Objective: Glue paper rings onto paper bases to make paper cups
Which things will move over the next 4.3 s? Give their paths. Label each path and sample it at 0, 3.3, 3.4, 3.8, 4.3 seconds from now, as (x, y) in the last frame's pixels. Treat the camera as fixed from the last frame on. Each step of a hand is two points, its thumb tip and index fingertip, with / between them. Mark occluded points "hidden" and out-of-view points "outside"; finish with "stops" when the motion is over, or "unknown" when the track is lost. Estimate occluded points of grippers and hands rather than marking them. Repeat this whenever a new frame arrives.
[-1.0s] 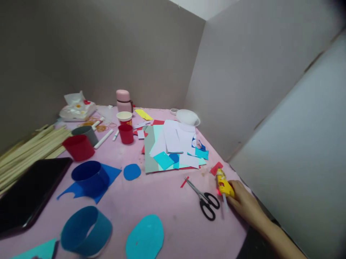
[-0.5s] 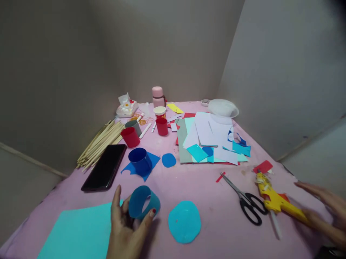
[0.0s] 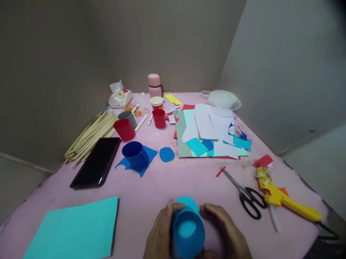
teal paper ring: (189, 232) (177, 217) (174, 217) (178, 218) (182, 220)
round turquoise paper base: (187, 213) (194, 210) (193, 211) (193, 211) (187, 213)
right hand: (207, 257)/(205, 211) (211, 257)/(204, 206) (221, 238)/(214, 202) (213, 229)/(203, 206) (201, 232)/(198, 207)

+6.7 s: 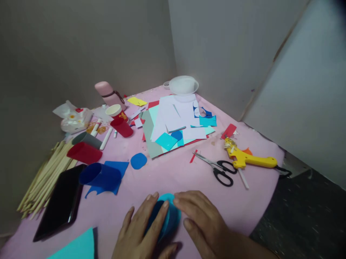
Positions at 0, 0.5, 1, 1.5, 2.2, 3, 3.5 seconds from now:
teal paper ring: (162, 219) (162, 224) (160, 228) (158, 214) (167, 215) (180, 216) (150, 215)
left hand: (168, 239)/(168, 206) (176, 250)/(158, 209) (173, 257)/(139, 214) outside/(187, 192) (203, 238)/(184, 187) (201, 250)/(187, 192) outside/(195, 198)
right hand: (186, 222)/(172, 207) (187, 232)/(170, 223) (188, 229)/(170, 226) (193, 242)/(178, 220) (201, 204)/(193, 207) (202, 203)/(195, 206) (201, 201)/(195, 205)

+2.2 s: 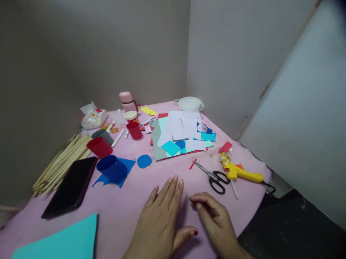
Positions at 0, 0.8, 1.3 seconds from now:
teal paper ring: (168, 205) (179, 205) (157, 198)
left hand: (196, 231)/(185, 184) (194, 237)/(188, 186) (198, 248)/(194, 190)

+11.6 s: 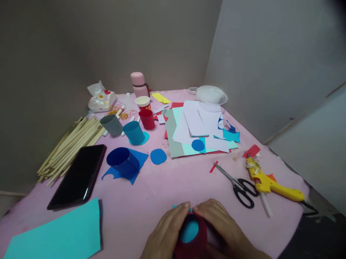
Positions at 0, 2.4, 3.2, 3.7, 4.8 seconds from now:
yellow hot glue gun: (269, 185) (269, 185) (269, 185) (262, 180) (311, 191)
wide red paper ring: (191, 236) (192, 214) hidden hidden (172, 211)
small turquoise paper rectangle: (187, 223) (184, 208) (188, 219) stops
right hand: (203, 251)/(193, 212) (208, 233)/(199, 213) (259, 199)/(259, 181) (270, 187)/(263, 175) (293, 193)/(280, 184)

